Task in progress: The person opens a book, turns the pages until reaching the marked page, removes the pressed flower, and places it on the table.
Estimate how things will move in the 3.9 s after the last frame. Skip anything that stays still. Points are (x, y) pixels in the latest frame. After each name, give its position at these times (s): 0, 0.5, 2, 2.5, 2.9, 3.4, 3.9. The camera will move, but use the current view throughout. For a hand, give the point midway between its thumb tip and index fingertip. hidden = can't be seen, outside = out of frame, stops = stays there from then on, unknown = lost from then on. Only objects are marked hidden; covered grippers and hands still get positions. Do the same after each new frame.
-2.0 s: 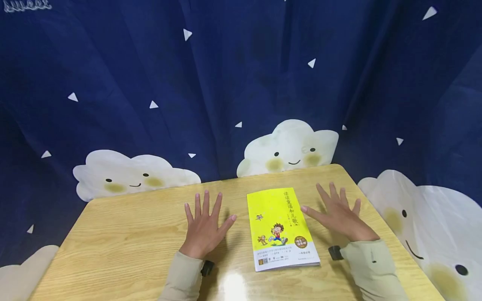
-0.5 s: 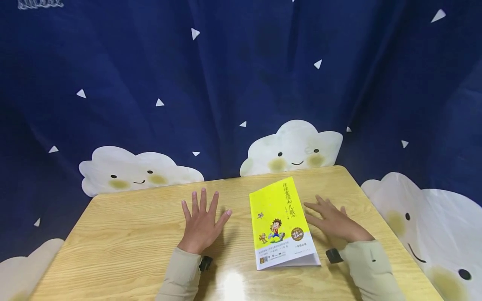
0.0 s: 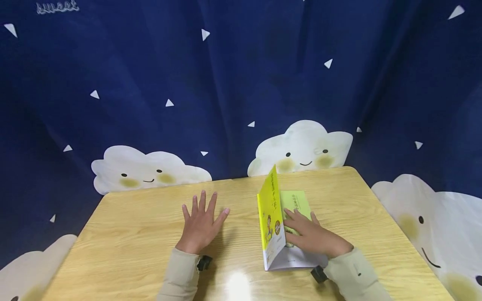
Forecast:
yellow-covered children's book: (285, 227) (270, 227) (266, 229) stops
left hand: (224, 201) (206, 200) (245, 235) (244, 236) unknown
right hand: (278, 225) (256, 238) (254, 241) (258, 234) (276, 203) (292, 204) (293, 207)

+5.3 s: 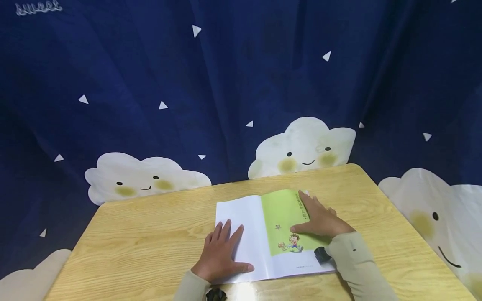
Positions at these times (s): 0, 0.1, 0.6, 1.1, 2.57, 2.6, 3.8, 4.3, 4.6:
left hand: (249, 245) (249, 245) (249, 245) (249, 245) (249, 245) (249, 245) (249, 245) (233, 223) (219, 212)

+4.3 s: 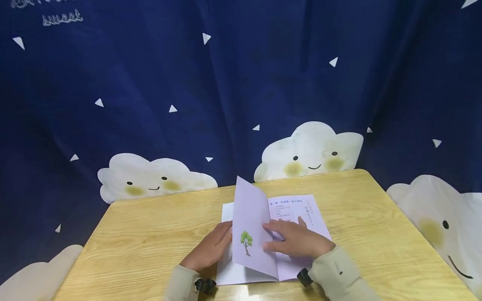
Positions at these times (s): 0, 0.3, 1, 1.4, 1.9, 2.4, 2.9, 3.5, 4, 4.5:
left hand: (238, 224) (224, 213) (232, 217) (239, 227) (245, 246) stops
right hand: (266, 235) (261, 238) (260, 242) (260, 243) unknown

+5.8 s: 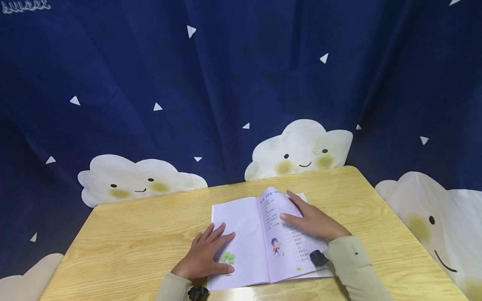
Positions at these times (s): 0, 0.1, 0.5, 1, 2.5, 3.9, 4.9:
right hand: (287, 203) (290, 199) (299, 197) (306, 195) (272, 228) (248, 242) (248, 235)

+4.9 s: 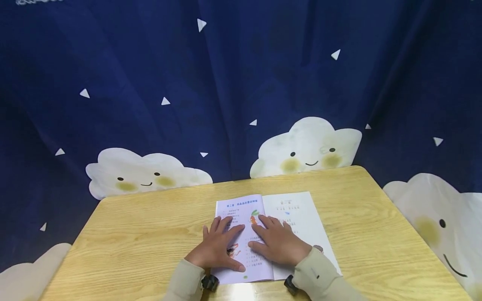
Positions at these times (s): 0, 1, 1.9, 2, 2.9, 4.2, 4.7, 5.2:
right hand: (253, 233) (298, 207) stops

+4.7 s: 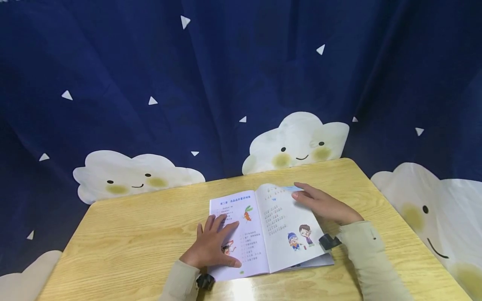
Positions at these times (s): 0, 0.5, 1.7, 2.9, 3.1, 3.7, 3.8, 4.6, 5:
right hand: (296, 190) (303, 189) (277, 213) (258, 231) (256, 231) (252, 235) stops

